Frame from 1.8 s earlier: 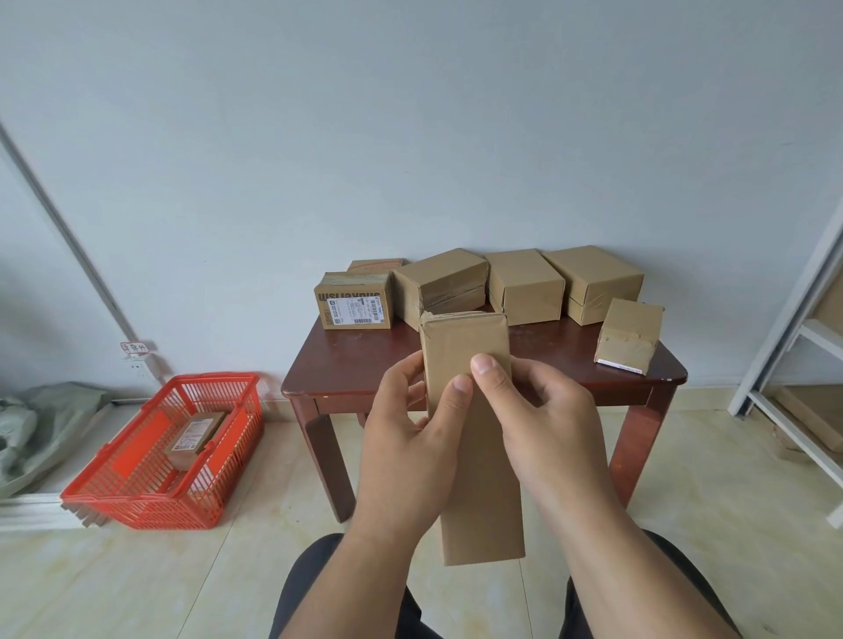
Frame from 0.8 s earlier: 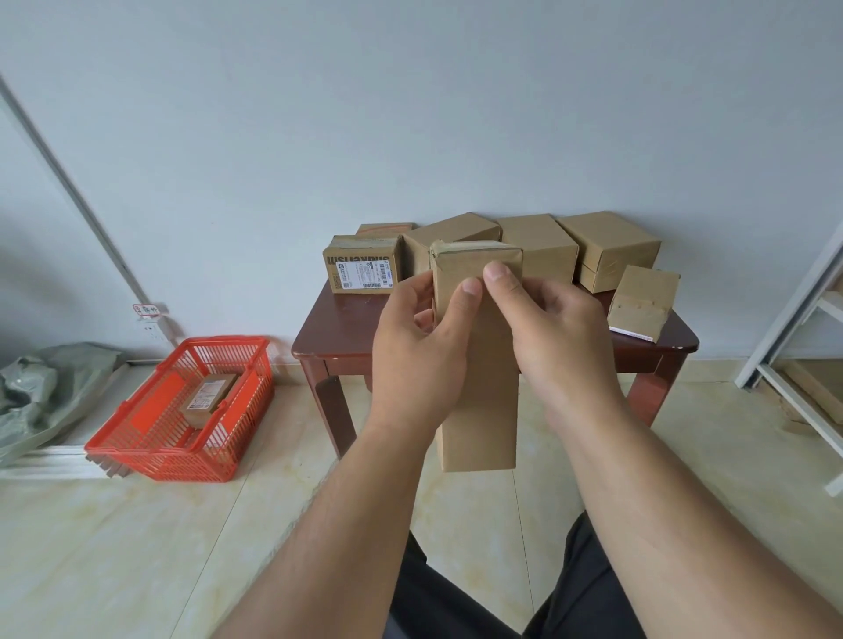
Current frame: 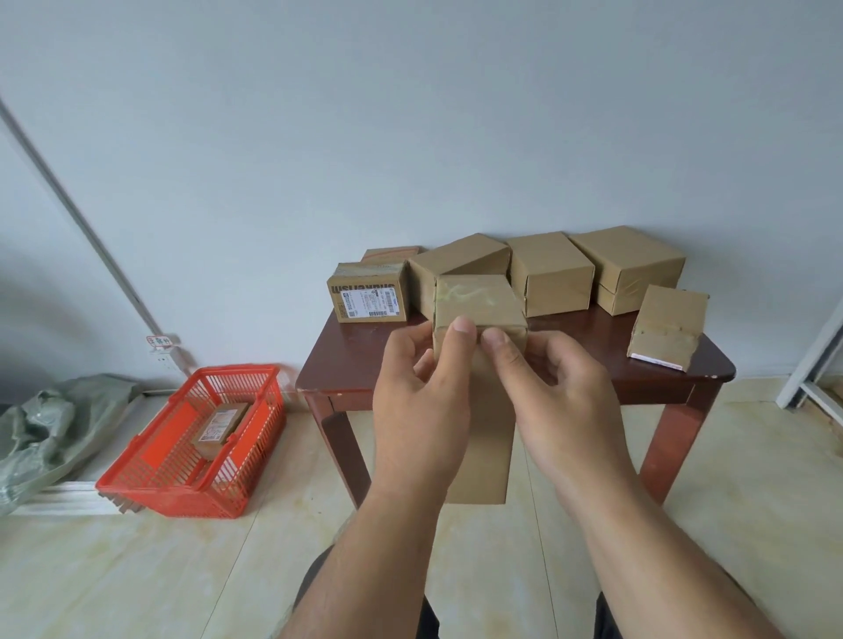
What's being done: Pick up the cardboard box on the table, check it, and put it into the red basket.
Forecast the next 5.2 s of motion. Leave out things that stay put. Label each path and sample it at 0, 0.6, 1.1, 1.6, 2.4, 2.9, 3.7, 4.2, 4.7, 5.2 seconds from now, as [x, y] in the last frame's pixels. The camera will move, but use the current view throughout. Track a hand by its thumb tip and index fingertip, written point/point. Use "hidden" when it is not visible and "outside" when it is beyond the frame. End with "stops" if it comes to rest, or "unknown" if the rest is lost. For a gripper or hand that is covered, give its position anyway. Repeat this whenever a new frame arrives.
long brown cardboard box with shipping label: [479, 379] [500, 307] [504, 289] [500, 286] [434, 260] [454, 270] [464, 301] [465, 311] stops
left hand: [466, 317]/[452, 328] [497, 321]/[482, 281] [490, 327]/[478, 276] [497, 288]/[473, 262] [415, 263]/[404, 249] [441, 264]/[422, 265] [453, 288]/[435, 275] [453, 286]/[438, 289] [449, 278]/[438, 274] [450, 270]/[437, 280]
right hand: [501, 335]/[495, 343] [510, 327]/[507, 283] [516, 310]/[508, 260] [507, 310]/[520, 257] [445, 276]/[456, 248] [464, 282]/[477, 260] [472, 283]/[486, 271] [471, 291]/[483, 289] [469, 283]/[479, 296] [468, 281]/[478, 299]

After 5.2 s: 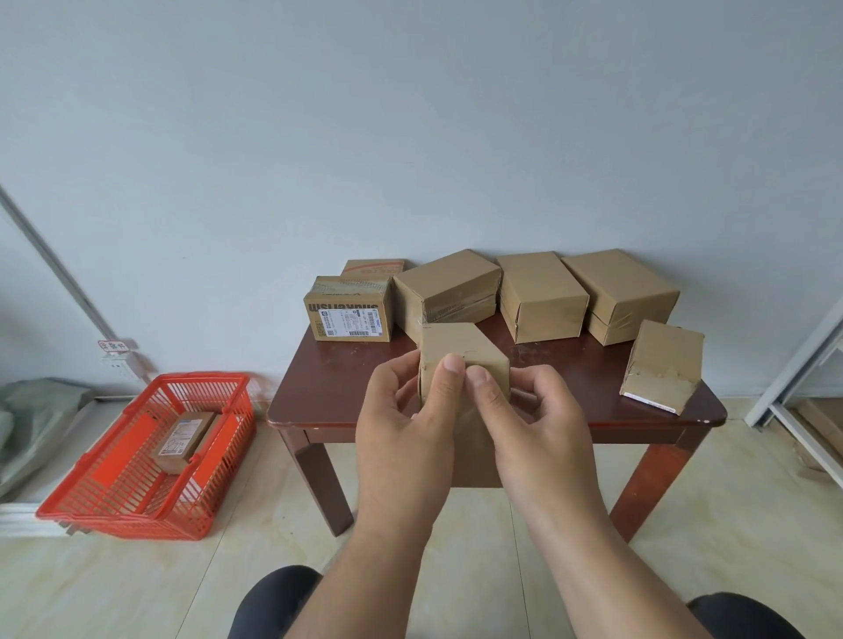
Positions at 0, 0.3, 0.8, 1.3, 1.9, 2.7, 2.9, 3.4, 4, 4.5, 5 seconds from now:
long brown cardboard box with shipping label: [468, 403] [461, 385] [463, 353] [460, 348] [457, 374] [445, 408] [465, 413] [489, 423] [484, 438] [478, 451] [473, 446]
left hand: [458, 358]/[437, 351] [467, 382]/[447, 368] [464, 403]/[456, 344] [467, 390]/[440, 348] [462, 408]/[435, 371] [435, 387]/[404, 361] [458, 391]/[439, 358] [481, 383]/[447, 366] [469, 378]/[455, 373] [457, 366]/[443, 360] [452, 353]/[441, 360]
right hand: [478, 370]/[483, 375] [485, 362]/[490, 373] [476, 381]/[479, 339] [483, 374]/[493, 350] [478, 388]/[489, 383] [458, 410]/[469, 390] [479, 390]/[486, 388] [503, 387]/[510, 360] [492, 385]/[492, 386] [483, 381]/[488, 363] [471, 347]/[480, 365]

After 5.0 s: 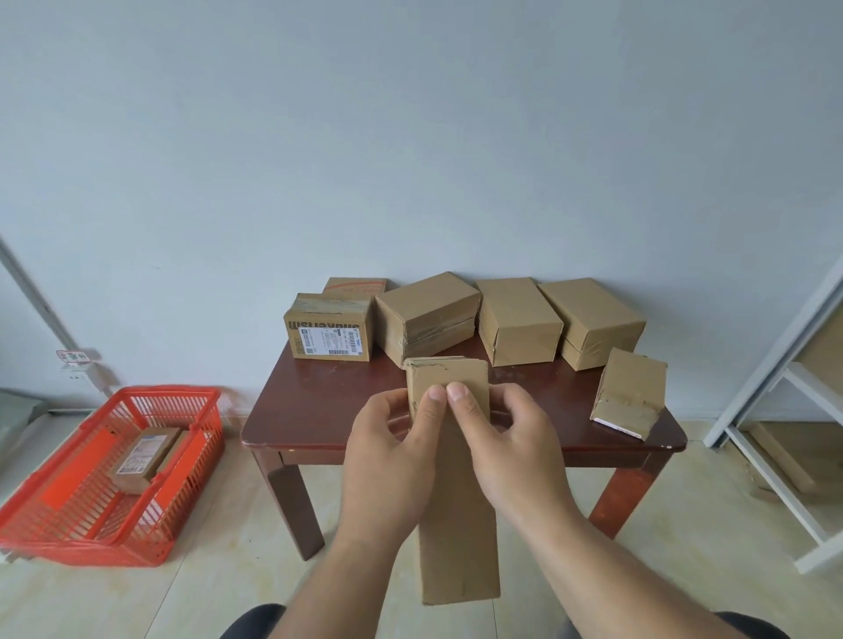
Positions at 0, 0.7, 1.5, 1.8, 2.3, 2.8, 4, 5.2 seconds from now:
long brown cardboard box with shipping label: [454, 477] [447, 467] [441, 422] [440, 415] [441, 416] [440, 438] [434, 437] [426, 409]
left hand: [437, 386]/[425, 390] [431, 382]/[418, 375] [428, 410]/[418, 393] [432, 419]/[411, 397] [432, 408]/[406, 384] [431, 411]/[403, 384] [434, 425]/[419, 401] [427, 433]/[408, 403]
right hand: [455, 380]/[462, 395] [455, 379]/[462, 401] [448, 423]/[459, 416] [449, 416]/[466, 412] [452, 407]/[460, 390] [446, 420]/[459, 411] [446, 419]/[456, 411] [438, 423]/[445, 386]

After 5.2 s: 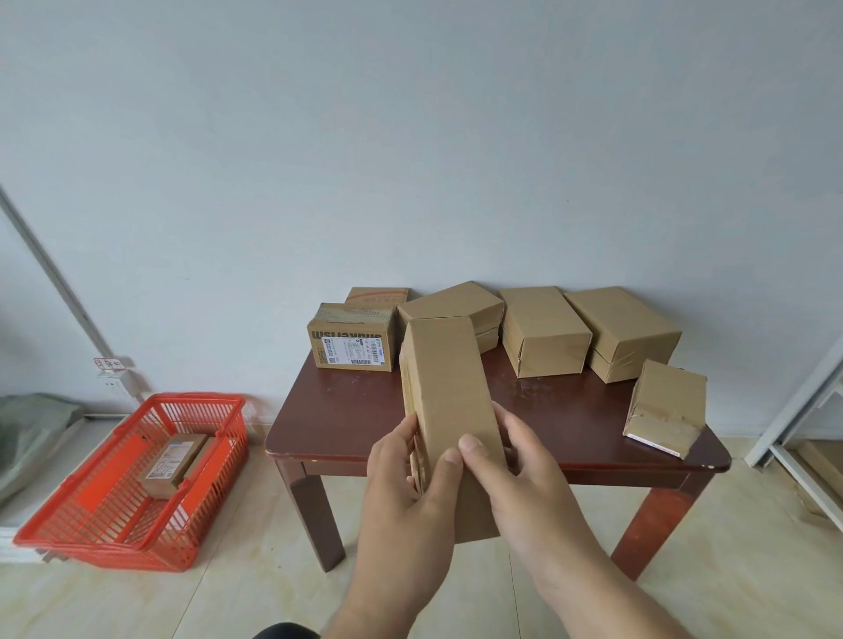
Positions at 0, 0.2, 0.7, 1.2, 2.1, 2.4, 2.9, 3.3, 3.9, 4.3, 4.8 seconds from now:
long brown cardboard box with shipping label: [452, 424] [450, 427] [454, 442] [453, 444] [458, 455] [460, 467] [456, 455] [456, 441] [457, 428] [456, 436] [455, 453]
left hand: [453, 450]/[433, 418] [442, 429]/[423, 411] [448, 419]/[413, 391] [436, 414]/[428, 403] [449, 407]/[426, 392] [453, 408]/[431, 378] [447, 417]/[433, 401] [451, 441]/[429, 413] [448, 430]/[426, 405] [441, 418]/[430, 414] [441, 418]/[423, 403]
right hand: [465, 439]/[471, 401] [454, 440]/[466, 404] [462, 434]/[472, 414] [458, 428]/[467, 407] [464, 411]/[469, 385] [471, 411]/[473, 400] [464, 410]/[469, 416] [463, 440]/[472, 424] [463, 432]/[459, 393] [461, 431]/[469, 402] [463, 429]/[473, 424]

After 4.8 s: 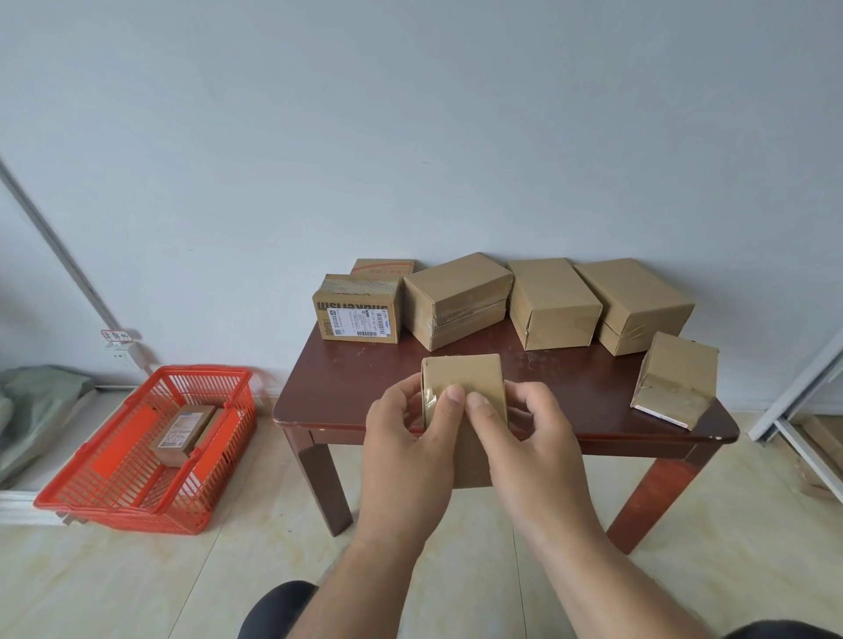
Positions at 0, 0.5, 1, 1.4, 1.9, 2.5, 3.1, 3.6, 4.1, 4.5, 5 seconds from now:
long brown cardboard box with shipping label: [465, 419] [464, 436] [443, 391] [428, 383] [314, 378] [241, 223] outside outside outside [32, 306] [90, 418]
left hand: [452, 383]/[433, 369] [451, 381]/[436, 388] [493, 441]/[456, 408] [402, 417]/[381, 399] [272, 428]/[283, 401] [196, 261]/[218, 260] outside outside outside outside/[5, 310] [58, 437]/[79, 432]
right hand: [473, 395]/[484, 390] [470, 400]/[481, 414] [505, 400]/[503, 383] [407, 472]/[400, 411] [367, 405]/[341, 377] [285, 249]/[264, 225] [151, 15]/outside outside outside [62, 331]/[55, 328] [105, 438]/[92, 427]

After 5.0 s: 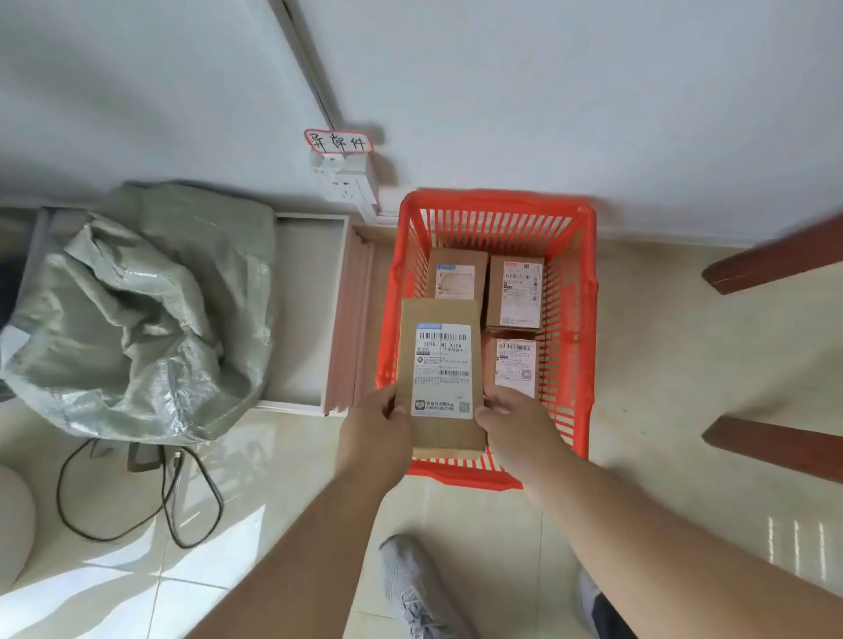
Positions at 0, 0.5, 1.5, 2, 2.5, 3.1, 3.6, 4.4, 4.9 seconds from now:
long brown cardboard box with shipping label: [441, 375] [453, 386] [475, 383] [452, 290] [449, 296] stops
left hand: [395, 406]/[421, 391] [417, 405]/[436, 393] [451, 388]/[440, 348] [446, 321]/[442, 287] [446, 354]/[439, 315] unknown
right hand: [487, 412]/[457, 394] [485, 414]/[468, 396] [498, 393]/[489, 376] [471, 311]/[462, 284] [521, 348]/[522, 320] unknown

